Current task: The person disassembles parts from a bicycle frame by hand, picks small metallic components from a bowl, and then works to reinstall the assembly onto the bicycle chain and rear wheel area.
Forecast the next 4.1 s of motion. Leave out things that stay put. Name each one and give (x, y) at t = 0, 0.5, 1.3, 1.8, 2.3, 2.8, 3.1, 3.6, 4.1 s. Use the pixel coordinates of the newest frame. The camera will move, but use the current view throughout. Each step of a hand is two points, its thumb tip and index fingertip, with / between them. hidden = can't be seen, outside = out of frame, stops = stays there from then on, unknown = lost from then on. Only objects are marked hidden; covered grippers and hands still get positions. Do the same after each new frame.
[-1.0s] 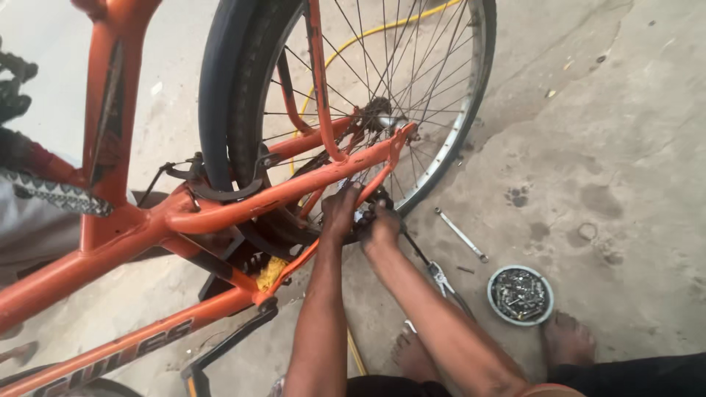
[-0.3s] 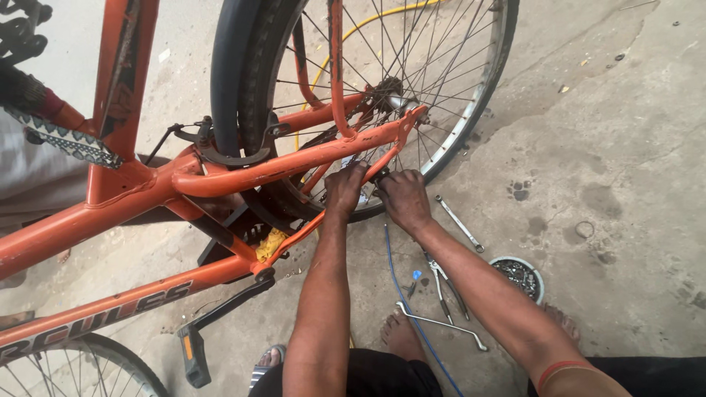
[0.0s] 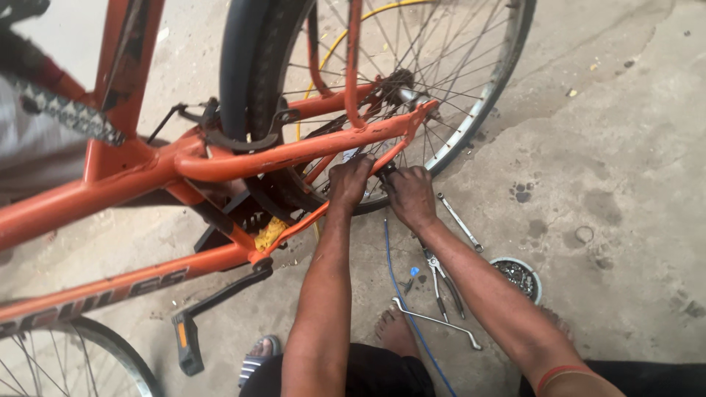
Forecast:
black metal kickstand: (397, 193) (388, 196) (382, 198) (382, 194) (383, 192) (382, 189) (380, 194) (393, 201) (401, 201)
right hand: (386, 185)/(389, 180) (376, 176)/(375, 171) (373, 179)/(375, 175) (375, 177)/(379, 168) (381, 182)/(382, 183) (380, 175)/(377, 174) (381, 175)/(380, 176) (387, 181)/(376, 182) (391, 181)/(376, 186)

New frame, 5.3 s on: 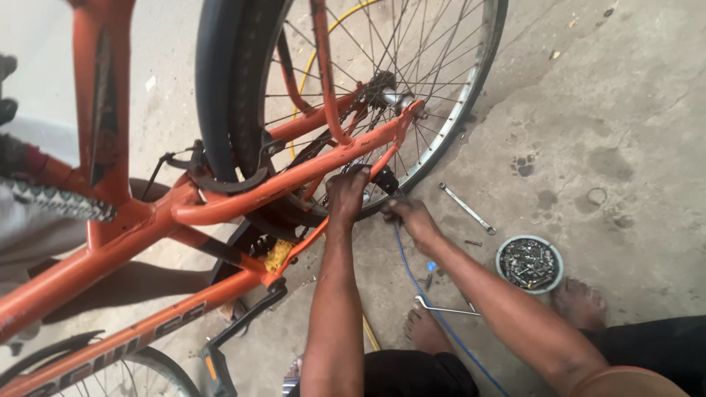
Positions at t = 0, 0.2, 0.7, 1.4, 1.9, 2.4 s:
black metal kickstand: (397, 198) (393, 193) (392, 192) (399, 196) (383, 197) (392, 217)
left hand: (364, 171)/(368, 172) (363, 169)/(367, 170) (366, 169)/(368, 169) (384, 165)/(384, 168) (358, 163)/(356, 160) (376, 195)/(361, 178)
right hand: (392, 201)/(385, 208) (380, 195)/(385, 192) (378, 190)/(385, 186) (391, 184)/(395, 176) (376, 169)/(385, 165) (400, 176)/(403, 167)

